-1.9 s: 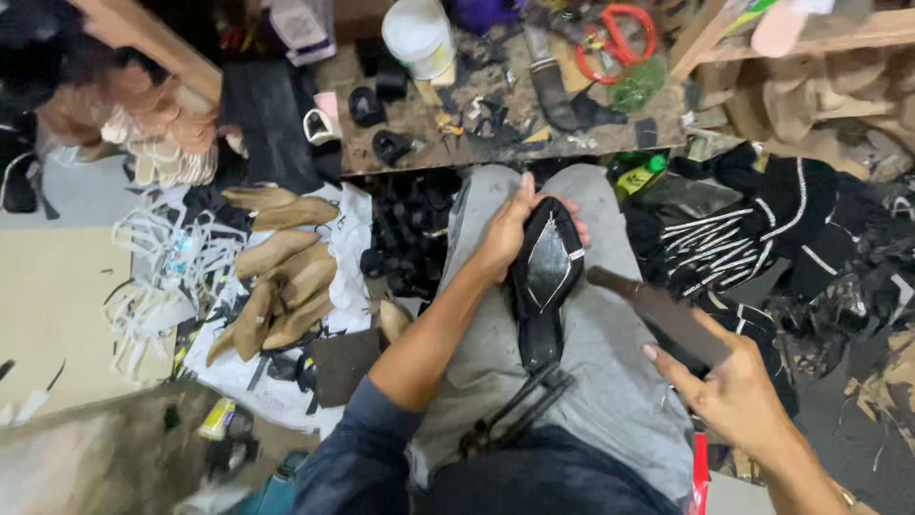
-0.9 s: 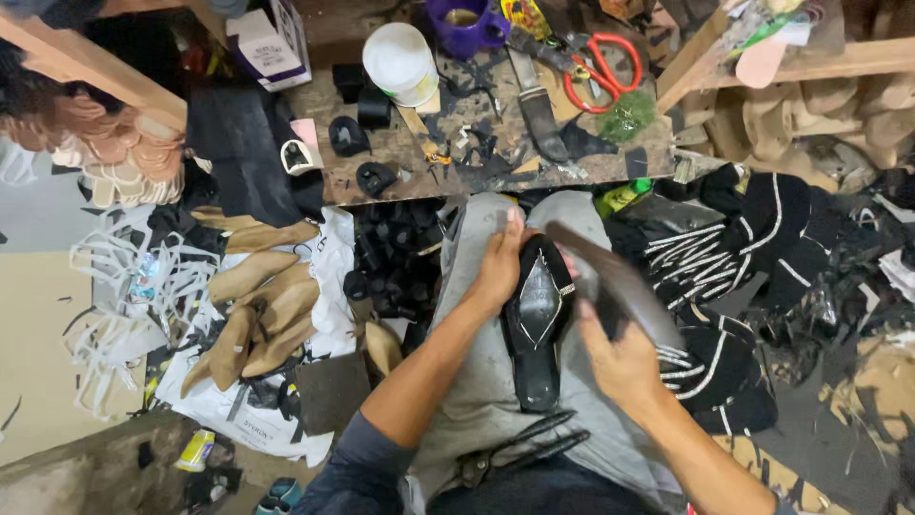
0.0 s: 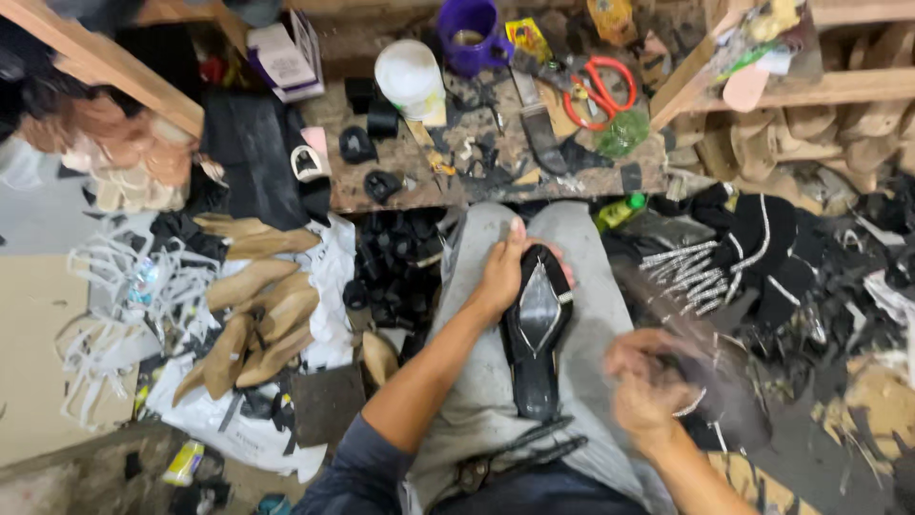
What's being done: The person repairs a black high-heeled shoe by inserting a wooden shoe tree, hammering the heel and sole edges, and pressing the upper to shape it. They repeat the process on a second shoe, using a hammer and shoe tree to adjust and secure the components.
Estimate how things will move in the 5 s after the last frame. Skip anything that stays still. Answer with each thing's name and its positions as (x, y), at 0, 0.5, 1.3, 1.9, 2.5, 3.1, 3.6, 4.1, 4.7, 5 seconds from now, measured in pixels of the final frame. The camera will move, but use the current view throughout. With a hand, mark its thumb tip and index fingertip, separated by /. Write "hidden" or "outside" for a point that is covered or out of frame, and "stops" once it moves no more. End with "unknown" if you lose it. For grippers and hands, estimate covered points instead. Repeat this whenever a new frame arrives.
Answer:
black pointed shoe with rhinestone strap: (536, 326) (537, 331) (539, 335) (536, 345) (561, 296) (537, 288) (552, 315) (524, 280) (483, 248) (486, 260)
wooden shoe last: hidden hidden hidden hidden (594, 389) (563, 368) (618, 348) hidden hidden hidden
hammer with curved metal head and black handle: (686, 358) (630, 268) (647, 298) (582, 445) (582, 445) (582, 445) (587, 454) (593, 466) (625, 475) (625, 475)
metal pincers: (518, 458) (518, 458) (518, 458) (518, 458) (518, 458) (518, 458) (518, 458) (518, 458) (532, 425) (556, 378)
left hand: (512, 223)/(555, 261) (514, 226)/(553, 261) (519, 226)/(558, 262) (490, 287)/(527, 263) (484, 200)/(565, 182) (474, 200)/(572, 207) (479, 228)/(533, 195) (507, 214)/(509, 189) (487, 212)/(473, 180) (494, 226)/(482, 192)
right hand: (576, 334)/(599, 345) (597, 295)/(607, 293) (602, 323)/(612, 310) (642, 385)/(645, 365) (577, 423)/(637, 342) (546, 408)/(589, 362) (656, 363)/(589, 305) (545, 373)/(528, 372) (514, 448)/(517, 439) (537, 383)/(550, 378)

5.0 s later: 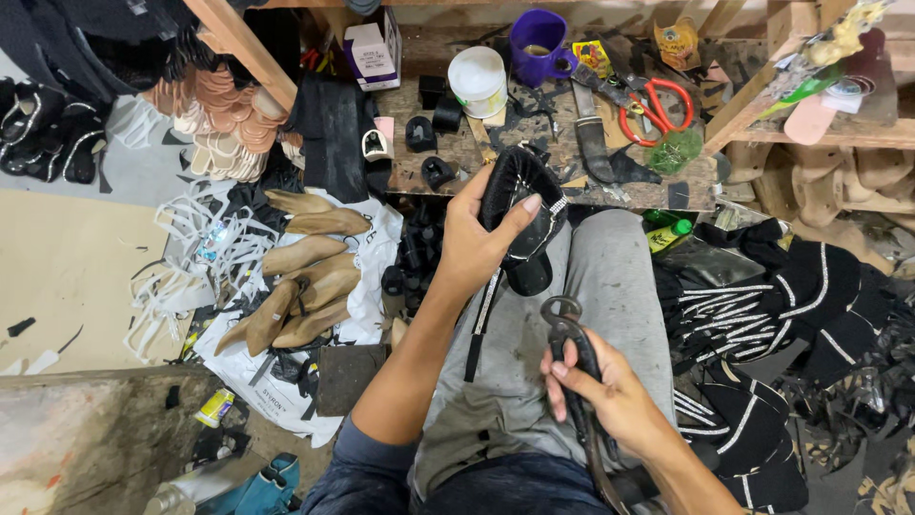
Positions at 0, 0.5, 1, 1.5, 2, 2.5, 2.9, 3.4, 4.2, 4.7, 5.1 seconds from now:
black pointed shoe with rhinestone strap: (523, 215) (518, 223) (549, 287) (554, 306) (555, 310) (565, 309) stops
metal pincers: (575, 369) (562, 372) (524, 445) stops
knife with dark handle: (589, 133) (589, 133) (589, 133) (585, 111) (632, 176) (655, 187) (692, 228) (641, 229) (606, 249) (622, 259) (656, 257)
slim metal tool with yellow tip: (603, 89) (603, 89) (603, 89) (603, 89) (603, 89) (610, 152) (604, 87) (581, 113) stops
left hand: (535, 202)/(529, 172) (509, 177)/(525, 165) (549, 225)/(567, 227) (538, 250)/(566, 263) (539, 250)/(563, 260) (617, 157)/(622, 146) (586, 143)/(578, 109) (535, 240)/(575, 256) (529, 239)/(580, 261) (516, 239)/(587, 263) (524, 238)/(584, 265)
right hand: (555, 367)/(568, 365) (547, 377)/(544, 371) (668, 262)/(650, 267) (571, 143)/(593, 98) (651, 184)/(630, 161) (675, 192)/(648, 174) (690, 227)/(678, 229) (629, 241)/(631, 231) (602, 253)/(608, 235) (621, 270)/(621, 270) (618, 257)/(652, 259)

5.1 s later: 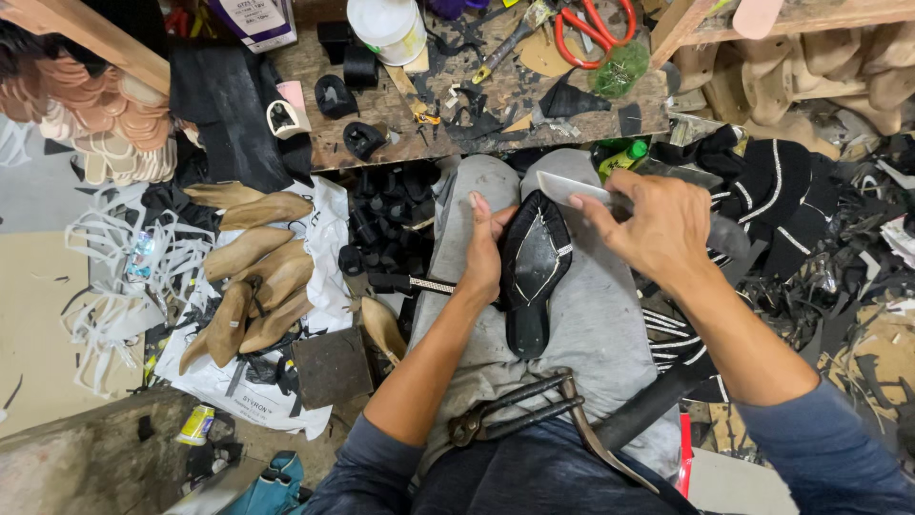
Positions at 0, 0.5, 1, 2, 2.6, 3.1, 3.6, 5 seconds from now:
hammer with curved metal head and black handle: (612, 429) (612, 429) (612, 429) (612, 429) (612, 429) (612, 429) (612, 429) (661, 216)
knife with dark handle: (615, 203) (631, 201) (630, 201) (636, 228) (639, 241) (617, 179) (536, 29) (520, 49)
left hand: (474, 198)/(542, 214) (479, 199)/(542, 215) (478, 203)/(539, 211) (476, 198)/(541, 210) (475, 193)/(532, 187) (522, 235)/(534, 223) (459, 213)/(465, 215) (554, 236)/(555, 216)
right hand: (575, 204)/(611, 200) (574, 207)/(615, 201) (576, 213)/(609, 198) (575, 223)/(615, 222) (593, 239)/(624, 228) (613, 176)/(631, 205) (504, 21)/outside (617, 263)/(629, 254)

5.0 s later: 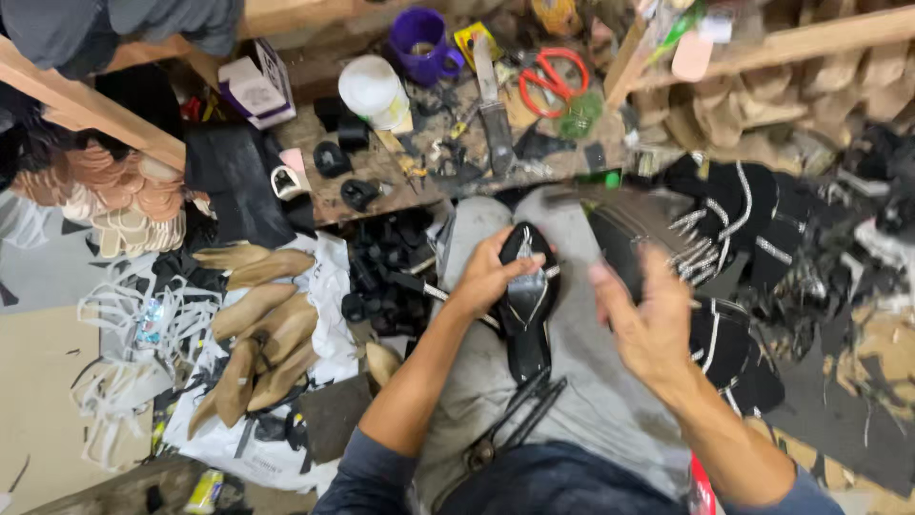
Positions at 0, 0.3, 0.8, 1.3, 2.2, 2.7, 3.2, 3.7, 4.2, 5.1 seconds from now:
black pointed shoe with rhinestone strap: (526, 300) (524, 302) (526, 307) (486, 253) (401, 167) (520, 252) (520, 255) (518, 236) (448, 166) (462, 208)
wooden shoe last: hidden hidden hidden (547, 298) (487, 233) (568, 328) (540, 323) (557, 305) (471, 210) (538, 272)
hammer with curved metal head and black handle: (622, 229) (565, 230) (558, 269) (617, 434) stops
left hand: (541, 262)/(540, 244) (539, 260)/(537, 232) (540, 259)/(538, 240) (439, 214)/(461, 166) (350, 155)/(409, 123) (461, 200)/(516, 181) (467, 207)/(514, 201) (467, 207)/(518, 189) (409, 180)/(464, 149) (427, 236)/(423, 208)
right hand: (598, 278)/(608, 270) (565, 281)/(577, 270) (555, 288)/(575, 278) (652, 395)/(665, 390) (556, 309)/(539, 241) (568, 377)/(589, 308) (537, 373)/(562, 308) (561, 336)/(572, 279) (593, 299)/(571, 260) (519, 335)/(568, 225)

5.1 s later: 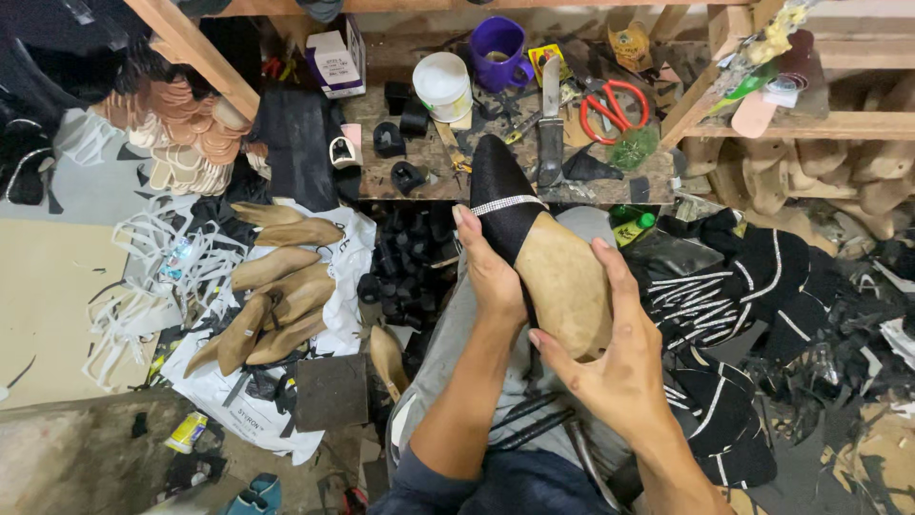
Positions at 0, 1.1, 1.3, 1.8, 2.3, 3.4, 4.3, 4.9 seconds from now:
black pointed shoe with rhinestone strap: (505, 207) (478, 170) (478, 183) (495, 221) (499, 230) (498, 221) (496, 169) (391, 170)
wooden shoe last: (563, 283) hidden hidden (545, 244) hidden (542, 240) (555, 240) (519, 329)
metal pincers: (526, 422) (487, 442) (506, 409) (576, 353) (571, 343) (629, 185) (567, 147) (567, 147)
left hand: (464, 229)/(464, 204) (496, 178)/(466, 148) (514, 211)/(471, 168) (527, 242)/(487, 212) (535, 256)/(505, 224) (527, 236)/(492, 208) (453, 195)/(507, 169) (329, 193)/(416, 150)
right hand: (535, 335)/(607, 240) (504, 461)/(503, 414) (512, 414)/(520, 394) (580, 322)/(556, 336) (573, 309)/(555, 321) (618, 203)/(625, 190) (563, 304)/(575, 254) (573, 380)/(569, 353)

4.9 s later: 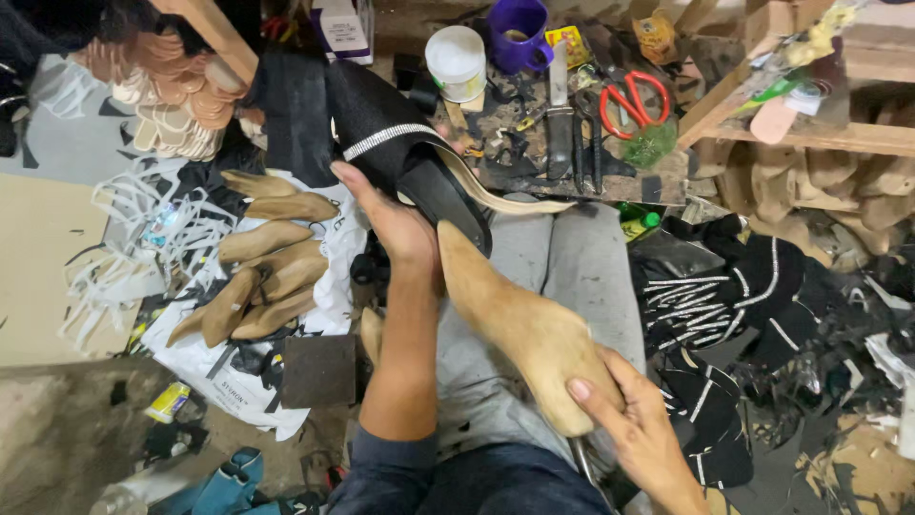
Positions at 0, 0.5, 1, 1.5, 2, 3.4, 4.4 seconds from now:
black pointed shoe with rhinestone strap: (400, 150) (494, 192) (511, 209) (503, 196) (543, 203) (606, 182) (586, 184)
wooden shoe last: (526, 329) (516, 404) stops
left hand: (332, 170)/(428, 130) (418, 161)/(525, 162) (451, 183)/(534, 182) (451, 193)/(523, 183) (531, 223)/(506, 164) (551, 280)/(536, 266) (553, 265)/(522, 264)
right hand: (573, 382)/(570, 353) (588, 313)/(634, 241) (625, 334)/(620, 323) (570, 359)/(561, 337) (564, 302)/(564, 287) (583, 283)/(595, 265) (575, 276)/(583, 255)

